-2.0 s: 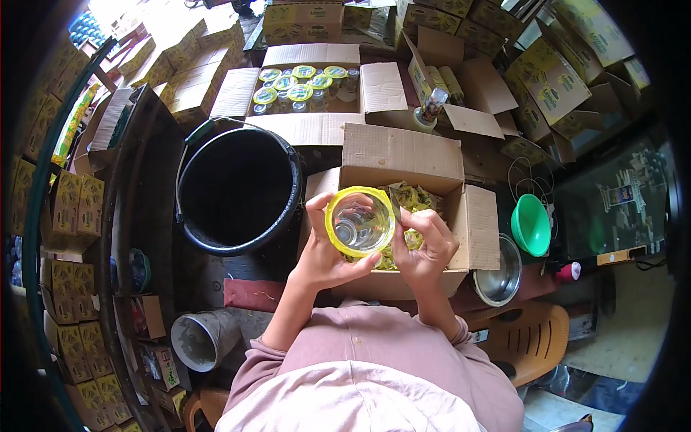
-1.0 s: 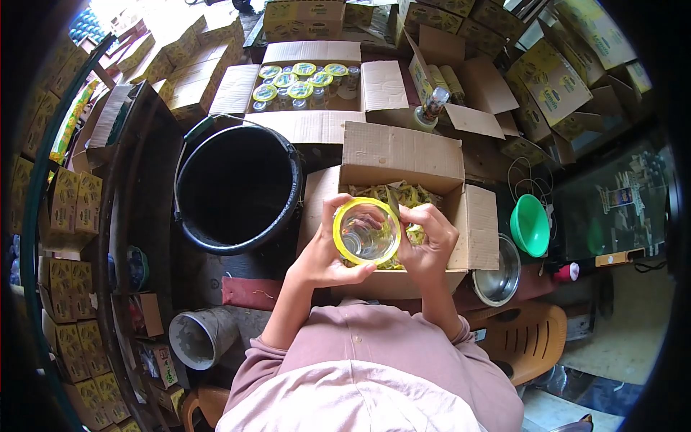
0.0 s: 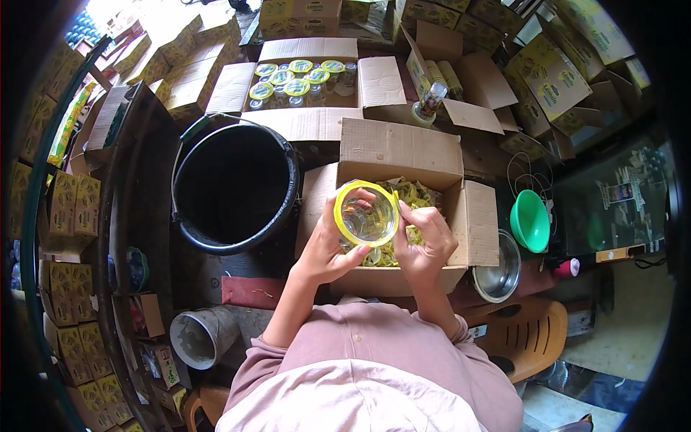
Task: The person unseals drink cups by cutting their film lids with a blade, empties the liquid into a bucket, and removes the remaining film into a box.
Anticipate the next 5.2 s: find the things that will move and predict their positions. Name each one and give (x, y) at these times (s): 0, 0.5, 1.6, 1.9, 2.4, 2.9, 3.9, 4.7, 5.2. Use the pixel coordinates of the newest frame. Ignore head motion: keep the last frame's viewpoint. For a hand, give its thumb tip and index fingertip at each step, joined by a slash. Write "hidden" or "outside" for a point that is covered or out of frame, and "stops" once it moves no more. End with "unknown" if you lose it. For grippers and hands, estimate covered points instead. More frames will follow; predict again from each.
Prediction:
clear printed plastic cup with yellow rim: (366, 215) (362, 214) (365, 215) (369, 220) (375, 223) (372, 220) (372, 218) (379, 234) (374, 218)
metal cutter blade: (397, 203) (398, 206) (405, 210) (404, 200) (410, 204) (412, 214) (414, 216) (409, 208) (413, 210)
left hand: (372, 246)/(358, 187) (381, 239)/(363, 190) (385, 243)/(368, 192) (384, 249)/(376, 201) (386, 255)/(377, 203) (383, 249)/(374, 198) (380, 249)/(362, 193) (380, 265)/(384, 214) (384, 250)/(370, 195)
right hand: (400, 216)/(401, 204) (398, 216)/(401, 205) (396, 226)/(404, 220) (397, 220)/(405, 208) (402, 223)/(408, 216) (404, 230)/(411, 224) (406, 232)/(414, 224) (406, 229)/(411, 215) (408, 227)/(416, 216)

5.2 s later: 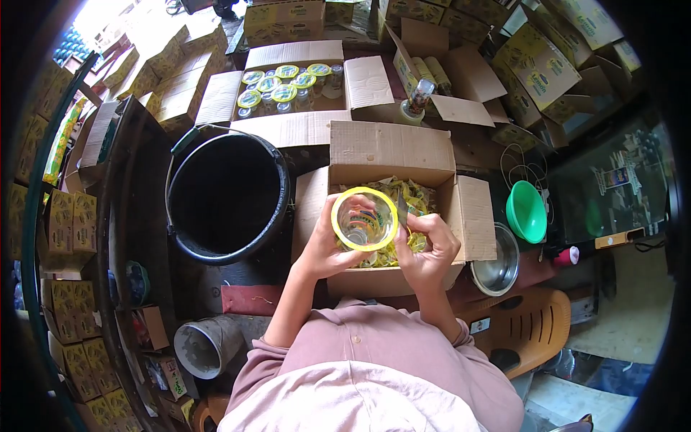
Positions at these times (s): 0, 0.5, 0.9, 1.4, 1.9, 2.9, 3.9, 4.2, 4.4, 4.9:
metal cutter blade: (403, 211) (398, 206) (395, 202) (396, 205) (399, 196) (399, 203) (406, 197) stops
left hand: (376, 252)/(359, 198) (376, 239)/(353, 188) (374, 236)/(350, 186) (371, 235)/(353, 187) (376, 242)/(359, 189) (376, 239)/(362, 193) (374, 249)/(373, 202) (366, 232)/(362, 186) (370, 231)/(362, 185) (374, 233)/(357, 187)
right hand: (398, 228)/(405, 216) (395, 221)/(400, 212) (392, 218)/(397, 207) (394, 220)/(399, 211) (397, 216)/(401, 202) (393, 224)/(401, 215) (402, 221)/(406, 206) (399, 221)/(410, 212) (396, 222)/(404, 210) (395, 222)/(405, 209)

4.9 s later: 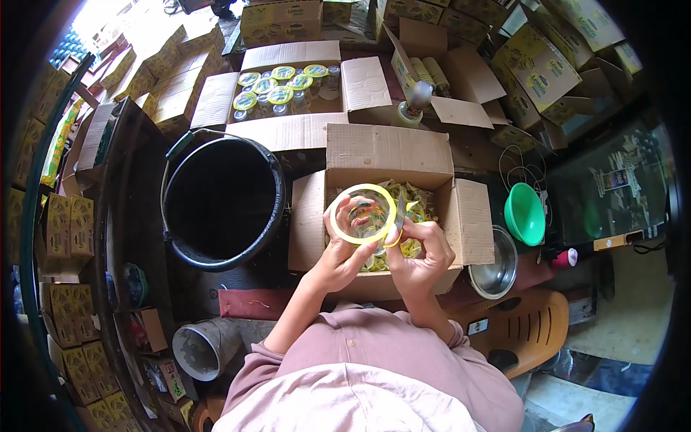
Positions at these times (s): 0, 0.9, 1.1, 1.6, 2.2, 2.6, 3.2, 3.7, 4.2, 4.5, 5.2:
clear printed plastic cup with yellow rim: (363, 216) (362, 215) (361, 215) (365, 218) (364, 220) (363, 223) (366, 228) (368, 232) (367, 235) (359, 223) (357, 211)
left hand: (370, 242)/(353, 195) (370, 242)/(351, 194) (370, 242)/(360, 198) (375, 249)/(345, 199) (371, 252)/(344, 200) (373, 255)/(357, 201) (375, 257)/(372, 214) (370, 262)/(371, 213) (374, 261)/(368, 213) (372, 252)/(355, 200) (368, 235)/(349, 192)

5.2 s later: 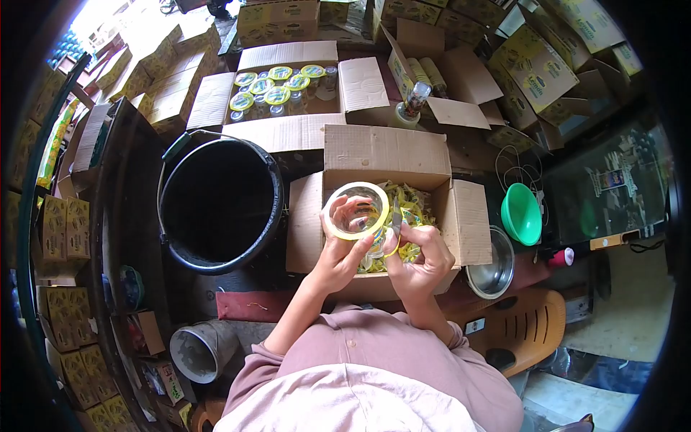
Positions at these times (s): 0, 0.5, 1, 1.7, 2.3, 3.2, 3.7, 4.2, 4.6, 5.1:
clear printed plastic cup with yellow rim: (357, 214) (362, 216) (364, 219) (362, 221) (361, 215) (350, 235) (351, 233) (349, 239) (327, 229) (293, 232)
metal cutter blade: (396, 216) (402, 210) (404, 210) (404, 213) (398, 217) (414, 214) (447, 243) (461, 263) (452, 259) (325, 271)
left hand: (368, 238)/(350, 195) (377, 242)/(349, 206) (375, 246)/(347, 204) (378, 248)/(355, 199) (370, 241)/(360, 194) (333, 237)/(350, 196) (355, 253)/(349, 203) (359, 259)/(352, 212) (336, 247)/(330, 203) (298, 246)/(287, 201)
right hand: (390, 235)/(398, 220) (392, 230)/(401, 217) (395, 231)/(404, 218) (399, 230)/(406, 218) (391, 235)/(396, 222) (417, 230)/(419, 212) (445, 247)/(458, 235) (460, 263)/(475, 255) (450, 259)/(465, 247) (328, 272)/(327, 250)

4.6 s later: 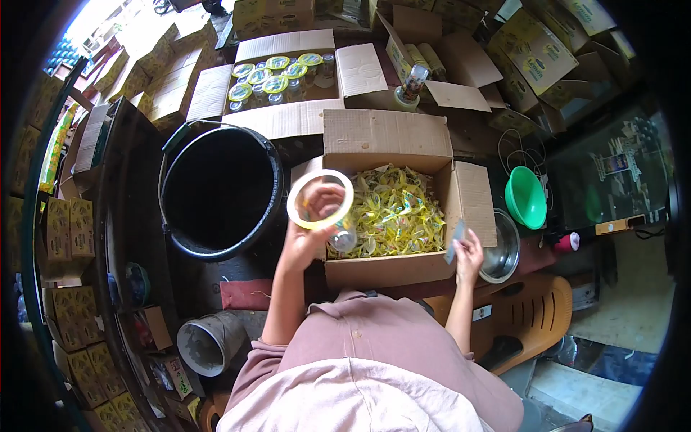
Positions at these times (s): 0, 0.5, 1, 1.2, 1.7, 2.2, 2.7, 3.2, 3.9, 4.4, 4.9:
clear printed plastic cup with yellow rim: (325, 207) (291, 212) (315, 202) (263, 193) (235, 195) (246, 185) (301, 188) (313, 165) (420, 71) (414, 81) (496, 102)
metal cutter blade: (456, 241) (327, 255) (334, 257) stops
stack of nested yellow-rimmed cups: (409, 92) (409, 92) (409, 92) (409, 92) (409, 92) (409, 92) (409, 92) (409, 92) (409, 92) (400, 96) (444, 88)
left hand: (335, 225)/(328, 181) (296, 225)/(285, 181) (320, 209)/(310, 174) (230, 187)/(249, 165) (214, 201)/(227, 182) (217, 199)/(237, 177) (263, 189)/(295, 172) (275, 165)/(300, 153) (322, 146)/(348, 145) (308, 149)/(329, 146) (329, 146)/(332, 135)
right hand: (454, 242)/(469, 229) (331, 256)/(329, 234) (392, 224)/(386, 227) (381, 225)/(390, 223) (394, 222)/(397, 220) (378, 213)/(385, 181) (436, 190)/(419, 152) (399, 201)/(407, 164) (414, 68)/(424, 60) (396, 91)/(409, 83) (474, 90)/(472, 89)

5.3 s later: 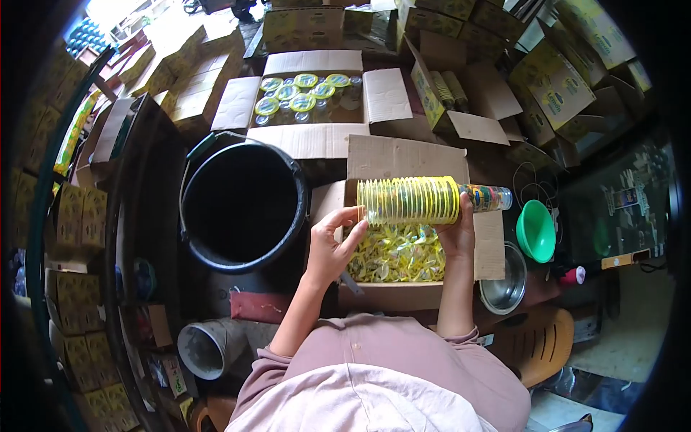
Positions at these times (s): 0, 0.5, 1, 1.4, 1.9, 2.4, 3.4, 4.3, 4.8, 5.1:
clear printed plastic cup with yellow rim: (483, 199) (478, 216) (477, 218) (477, 218) (475, 223) stops
stack of nested yellow-rimmed cups: (423, 200) (412, 224) (410, 226) (408, 227) (406, 229) (405, 232) (408, 231) stops
left hand: (364, 223)/(362, 211) (346, 242)/(347, 233) (350, 245)/(347, 237) (351, 246)/(344, 240) (353, 247)/(340, 238) (352, 254)/(359, 243) (366, 252)/(370, 243) (381, 250)/(373, 245) (379, 249)/(373, 243) (380, 248)/(381, 239)
right hand: (465, 196)/(450, 186) (458, 212)/(443, 201) (458, 213)/(441, 202) (455, 215)/(440, 203) (452, 219)/(438, 207) (448, 219)/(437, 207) (444, 220)/(433, 207) (441, 221)/(432, 208) stops

